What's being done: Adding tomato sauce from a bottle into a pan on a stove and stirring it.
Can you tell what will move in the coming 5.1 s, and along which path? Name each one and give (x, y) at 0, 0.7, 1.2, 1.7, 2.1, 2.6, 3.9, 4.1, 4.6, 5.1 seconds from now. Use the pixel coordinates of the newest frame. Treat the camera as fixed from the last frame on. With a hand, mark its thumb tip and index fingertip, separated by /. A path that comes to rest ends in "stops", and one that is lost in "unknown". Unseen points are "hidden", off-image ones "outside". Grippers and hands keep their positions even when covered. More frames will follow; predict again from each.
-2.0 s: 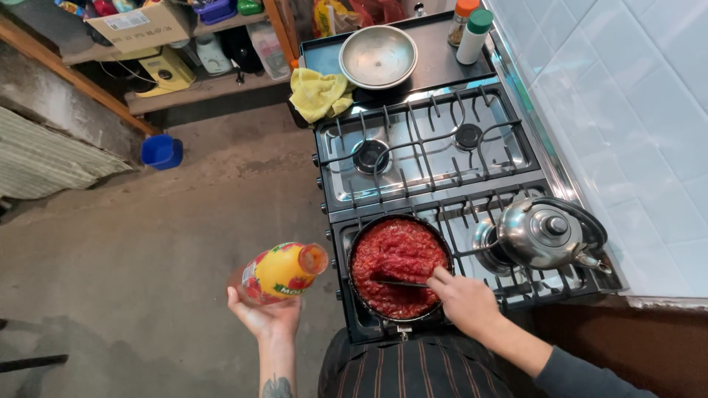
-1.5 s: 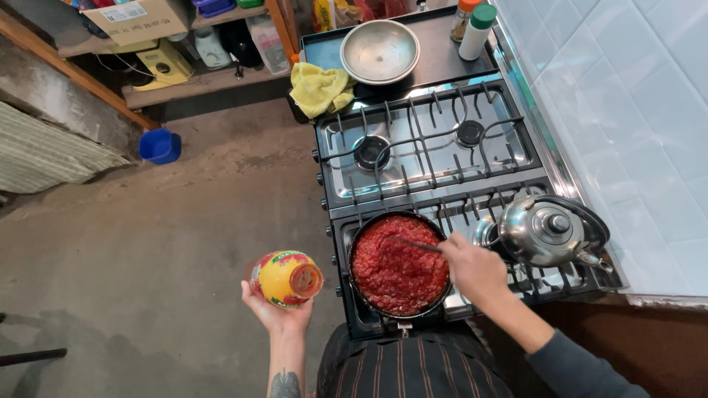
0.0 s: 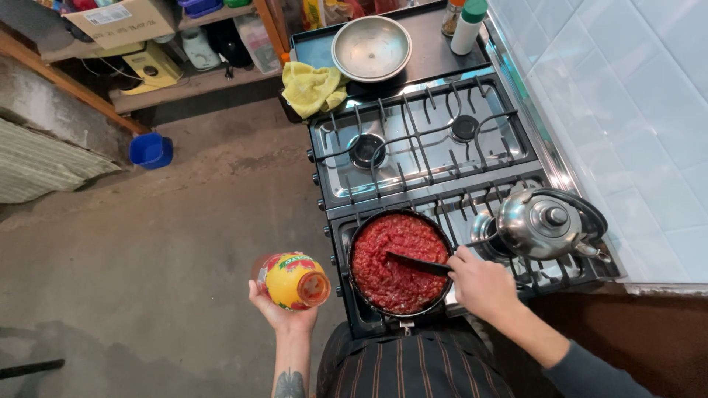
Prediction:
black spatula: (425, 265) (429, 264) (407, 278) (426, 264) (412, 229) (416, 238) (423, 267) (409, 279) (416, 275) (421, 283)
left hand: (249, 283)/(278, 258) (252, 282)/(280, 258) (252, 282)/(281, 256) (250, 284)/(280, 258) (251, 287)/(280, 263) (249, 290)/(280, 264) (253, 286)/(290, 261) stops
right hand: (451, 275)/(454, 269) (454, 275)/(454, 270) (429, 291)/(436, 280) (444, 281)/(452, 273) (448, 229)/(436, 222) (438, 230)/(428, 228) (456, 277)/(448, 268) (439, 291)/(437, 283) (442, 300)/(443, 280) (453, 296)/(446, 284)

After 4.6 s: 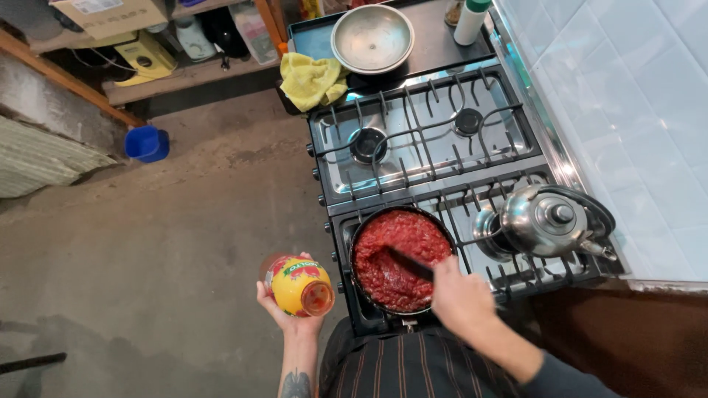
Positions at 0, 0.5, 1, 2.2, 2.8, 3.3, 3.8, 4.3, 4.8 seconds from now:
black spatula: (417, 268) (422, 275) (423, 263) (419, 238) (429, 258) (426, 270) (441, 283) (423, 238) (422, 229)
right hand: (444, 292)/(444, 272) (454, 287)/(447, 275) (461, 253)/(447, 251) (443, 226)/(440, 223) (464, 261)/(453, 254) (459, 286)/(453, 268) (463, 263)/(456, 261) (458, 236)/(452, 234) (455, 231)/(450, 228)

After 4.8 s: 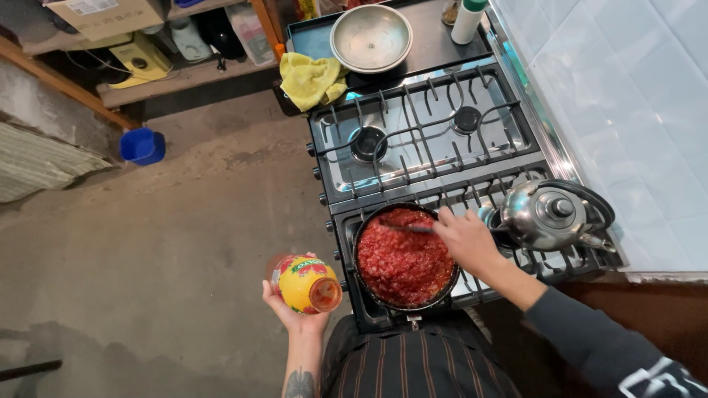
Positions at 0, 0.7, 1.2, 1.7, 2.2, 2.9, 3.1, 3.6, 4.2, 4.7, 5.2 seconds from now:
black spatula: (416, 229) (441, 234) (440, 257) (447, 294) (420, 268) (402, 285) (410, 282) (425, 258) (404, 230) (425, 244) (428, 247)
right hand: (448, 230)/(443, 227) (467, 251)/(464, 248) (457, 285)/(458, 271) (448, 303)/(449, 300) (435, 296)/(439, 287) (425, 301)/(428, 294) (435, 298)/(432, 289) (464, 268)/(455, 261) (438, 229)/(430, 225) (457, 246)/(447, 244) (463, 255)/(454, 251)

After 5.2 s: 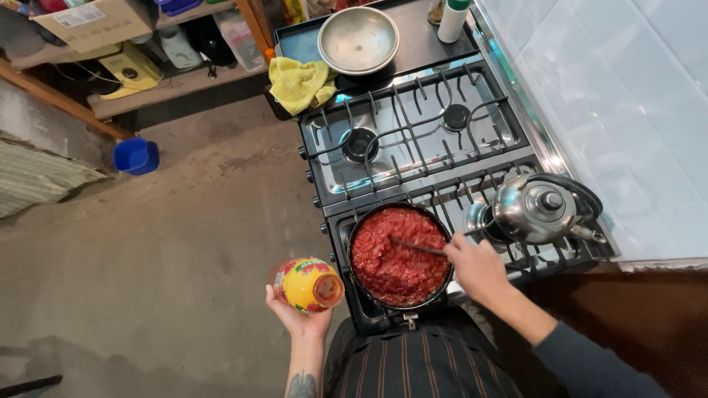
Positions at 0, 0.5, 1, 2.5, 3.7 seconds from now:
black spatula: (425, 249) (430, 234) (433, 253) (426, 251) (459, 222)
left hand: (267, 287)/(295, 263) (267, 284)/(297, 260) (268, 285)/(296, 260) (271, 297)/(302, 271) (273, 294)/(309, 271)
right hand: (460, 257)/(451, 253) (465, 249)/(459, 244) (457, 273)/(455, 261) (445, 270)/(445, 261) (457, 263)/(468, 236)

